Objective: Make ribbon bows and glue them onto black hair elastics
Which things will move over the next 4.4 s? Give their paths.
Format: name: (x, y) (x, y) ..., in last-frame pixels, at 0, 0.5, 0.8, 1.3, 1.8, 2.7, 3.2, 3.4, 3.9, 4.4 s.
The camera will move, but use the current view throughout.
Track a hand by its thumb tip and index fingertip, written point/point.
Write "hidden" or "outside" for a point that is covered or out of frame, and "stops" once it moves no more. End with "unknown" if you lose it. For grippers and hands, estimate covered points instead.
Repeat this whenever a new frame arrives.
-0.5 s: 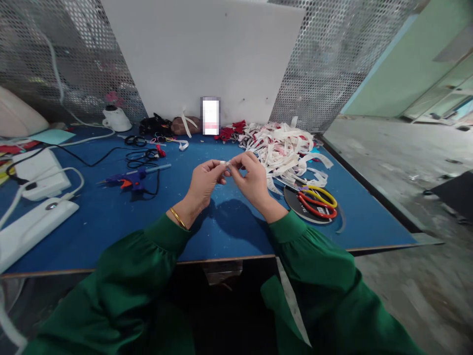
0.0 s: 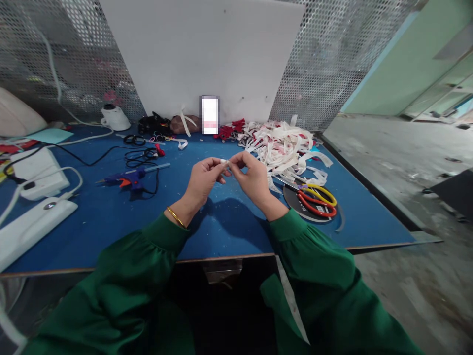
left hand: (230, 163)/(229, 167) (227, 163)/(231, 162) (228, 164)/(233, 162) (223, 171)/(228, 174) (228, 166)/(229, 165) (221, 172)/(223, 169) stops
right hand: (232, 164)/(232, 168) (232, 164)/(235, 158) (234, 163)/(236, 156) (234, 169)/(223, 166) (231, 165)/(233, 157) (227, 168)/(229, 163) (227, 168)/(231, 163) (227, 168)/(231, 164) (229, 168)/(231, 163) (229, 168)/(229, 169)

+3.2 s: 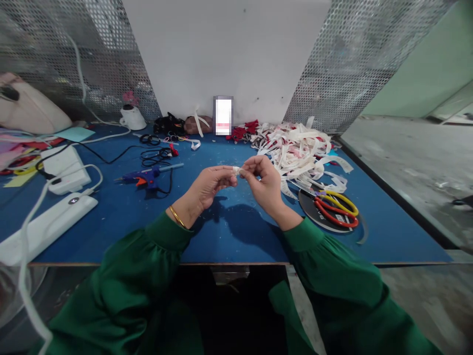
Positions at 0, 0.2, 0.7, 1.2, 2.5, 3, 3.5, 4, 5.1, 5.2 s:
small white ribbon bow: (236, 171) (237, 171) (238, 173) (237, 174) (218, 151) (195, 138) (193, 139) (192, 142) (198, 141) (198, 141)
blue hot glue gun: (145, 177) (145, 177) (145, 177) (145, 177) (145, 177) (137, 180) (190, 160) (261, 134) (245, 158) (245, 158)
left hand: (236, 175)/(238, 173) (237, 173)/(237, 174) (238, 172)/(237, 175) (239, 173)/(238, 173) (216, 148)/(216, 148) (192, 136)/(191, 126) (192, 136)/(191, 131) (194, 138)/(190, 136) (195, 139)/(197, 139) (197, 140)/(198, 139)
right hand: (243, 170)/(247, 166) (243, 170)/(247, 166) (245, 170)/(248, 165) (245, 170)/(245, 171) (227, 177)/(228, 179) (140, 168)/(147, 168) (209, 151)/(213, 155) (256, 144)/(251, 146) (236, 169)/(236, 180) (236, 170)/(236, 182)

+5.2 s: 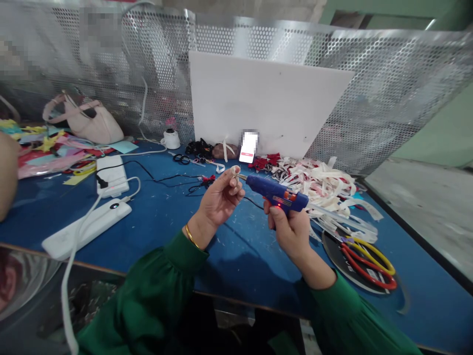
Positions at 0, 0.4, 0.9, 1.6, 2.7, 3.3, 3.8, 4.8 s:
blue hot glue gun: (278, 193) (278, 193) (278, 194) (279, 194) (284, 193) (313, 184) (284, 190) (278, 191)
right hand: (270, 204)/(266, 213) (270, 205)/(266, 212) (270, 204)/(271, 220) (271, 206)/(267, 215) (276, 204)/(271, 214) (315, 192)/(295, 196) (283, 199)/(271, 204) (273, 202)/(265, 207)

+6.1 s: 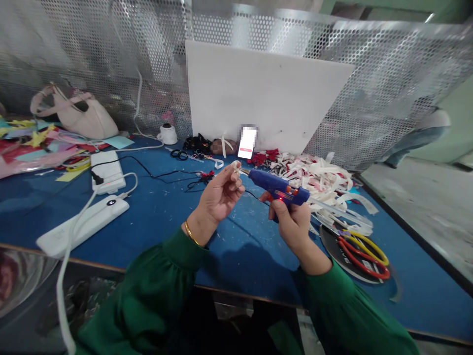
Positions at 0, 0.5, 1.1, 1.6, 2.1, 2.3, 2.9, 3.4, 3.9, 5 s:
small white ribbon bow: (237, 168) (232, 166) (223, 167) (229, 162) (231, 164) (240, 175) (252, 184) stops
blue hot glue gun: (280, 187) (283, 186) (312, 174) (232, 186) (181, 193) stops
left hand: (237, 164)/(238, 164) (232, 163)/(233, 161) (226, 165)/(225, 165) (229, 158)/(230, 158) (231, 160)/(232, 160) (242, 168)/(243, 169) (253, 179)/(252, 179) (252, 180)/(252, 179) (253, 181)/(254, 181) (255, 180)/(259, 182)
right hand: (273, 198)/(264, 206) (277, 194)/(267, 199) (315, 177)/(298, 178) (215, 184)/(215, 188) (217, 179)/(215, 185) (257, 177)/(245, 184) (255, 186)/(256, 191) (258, 188)/(258, 197) (257, 190)/(253, 198) (261, 188)/(257, 194)

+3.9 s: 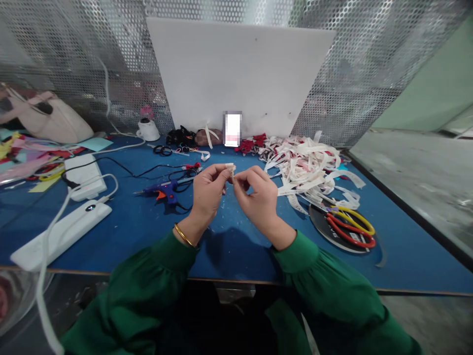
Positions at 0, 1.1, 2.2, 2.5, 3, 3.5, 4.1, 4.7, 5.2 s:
small white ribbon bow: (231, 171) (234, 171) (241, 171) (237, 170) (241, 173) (235, 169) (235, 173) (235, 169) (237, 169)
left hand: (233, 169)/(235, 169) (235, 168)/(240, 169) (241, 176)/(247, 166) (239, 175)/(243, 163) (245, 179)/(246, 168) (231, 169)/(238, 168) (233, 159)/(243, 171) stops
right hand: (238, 178)/(235, 186) (242, 175)/(239, 182) (248, 166)/(251, 175) (242, 169)/(243, 177) (234, 179)/(235, 180) (240, 168)/(238, 170) (235, 174)/(240, 182) (238, 171)/(237, 175) (238, 170)/(237, 172)

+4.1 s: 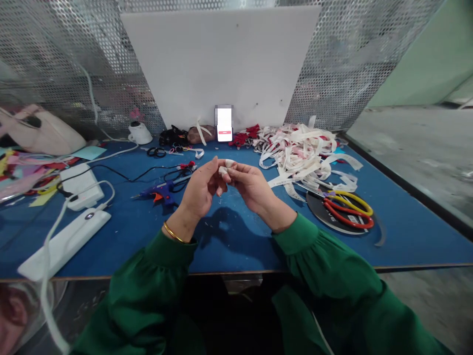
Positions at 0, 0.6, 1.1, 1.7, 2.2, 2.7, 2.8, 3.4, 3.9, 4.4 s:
left hand: (221, 154)/(233, 165) (215, 151)/(231, 162) (217, 153)/(233, 162) (220, 162)/(234, 161) (218, 163)/(233, 164) (217, 158)/(235, 167) (230, 164)/(235, 165) (220, 168)/(224, 161) (217, 164)/(219, 158) (206, 151)/(225, 161)
right hand: (225, 168)/(231, 176) (228, 165)/(227, 169) (229, 164)/(228, 167) (228, 166)/(229, 169) (224, 166)/(229, 170) (229, 168)/(233, 173) (230, 168)/(232, 172) (228, 167)/(225, 170) (232, 162)/(237, 171) (237, 155)/(244, 173)

